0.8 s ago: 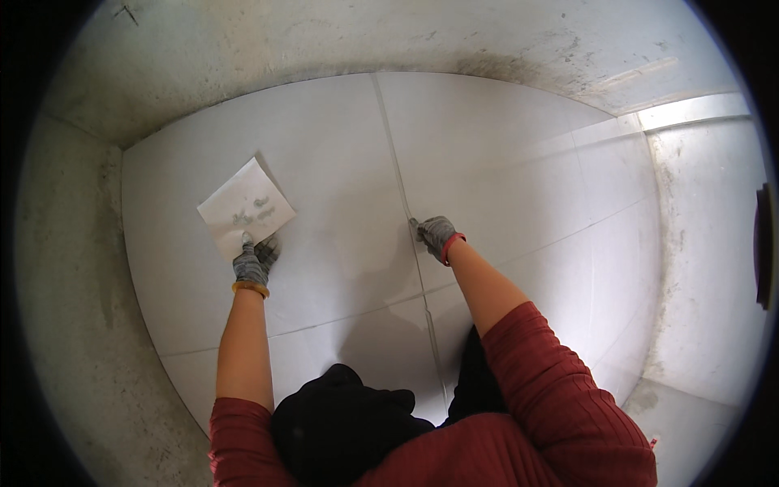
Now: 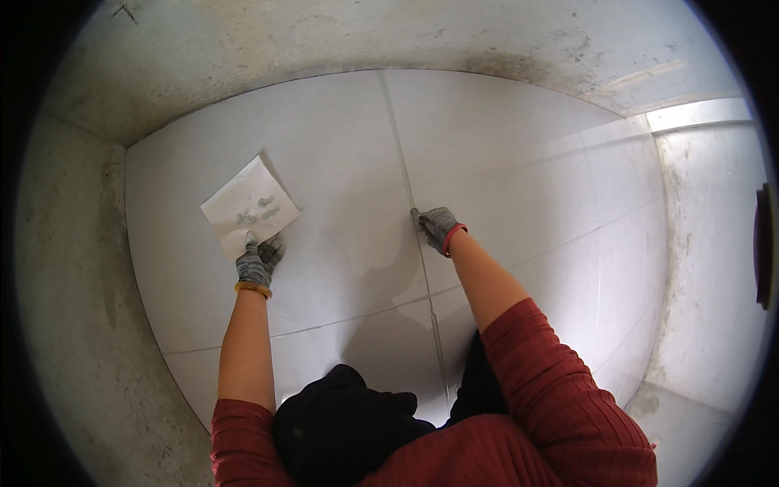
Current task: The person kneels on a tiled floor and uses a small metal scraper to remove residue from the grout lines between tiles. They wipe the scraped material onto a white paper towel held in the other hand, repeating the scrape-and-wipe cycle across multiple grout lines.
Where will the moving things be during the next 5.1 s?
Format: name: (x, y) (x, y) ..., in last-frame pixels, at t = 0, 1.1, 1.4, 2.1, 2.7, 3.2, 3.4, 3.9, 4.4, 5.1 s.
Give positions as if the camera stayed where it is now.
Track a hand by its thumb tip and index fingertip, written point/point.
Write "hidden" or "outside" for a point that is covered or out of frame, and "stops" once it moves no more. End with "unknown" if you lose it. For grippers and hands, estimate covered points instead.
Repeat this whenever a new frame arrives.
stained white paper sheet: (250, 206) (249, 205) (249, 205) (278, 243) (333, 287) (316, 278) (311, 283) (307, 284) (309, 289) (311, 290)
small metal scraper: (417, 218) (422, 255) (433, 318) (425, 328) (374, 318) (412, 321) (389, 311) (402, 340) (446, 292) (444, 288)
left hand: (250, 231)/(264, 232) (249, 228)/(263, 230) (248, 228)/(260, 229) (264, 261)/(267, 235) (305, 302)/(333, 276) (297, 298)/(322, 272) (320, 304)/(334, 290) (315, 305)/(315, 290) (300, 311)/(296, 289) (305, 313)/(299, 292)
right hand: (419, 221)/(423, 228) (424, 258)/(424, 268) (431, 328)/(433, 328) (432, 331)/(430, 344) (385, 325)/(391, 333) (414, 324)/(421, 327) (407, 329)/(407, 309) (418, 342)/(415, 338) (449, 293)/(457, 292) (448, 290)/(453, 289)

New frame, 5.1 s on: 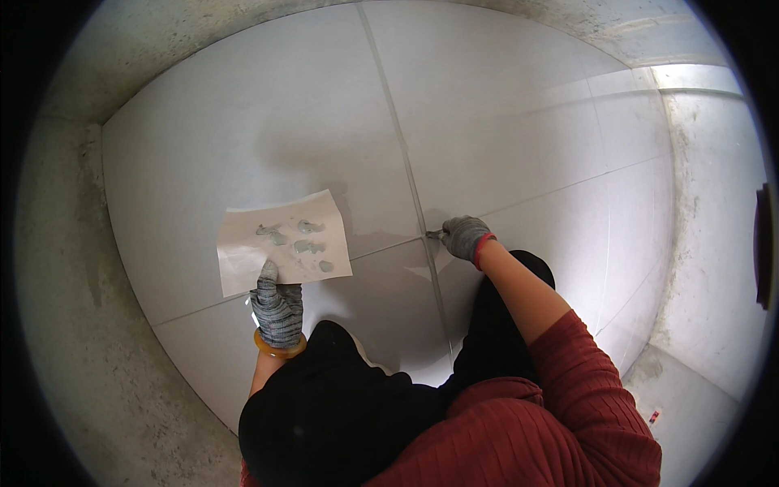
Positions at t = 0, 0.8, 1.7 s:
stained white paper sheet: (284, 242) (281, 244) (264, 260)
small metal scraper: (438, 234) (453, 230) (569, 186)
left hand: (277, 269)/(273, 247) (266, 269)/(267, 245) (242, 283)/(240, 263)
right hand: (443, 235)/(448, 235) (465, 233)/(468, 231) (574, 188)/(575, 187)

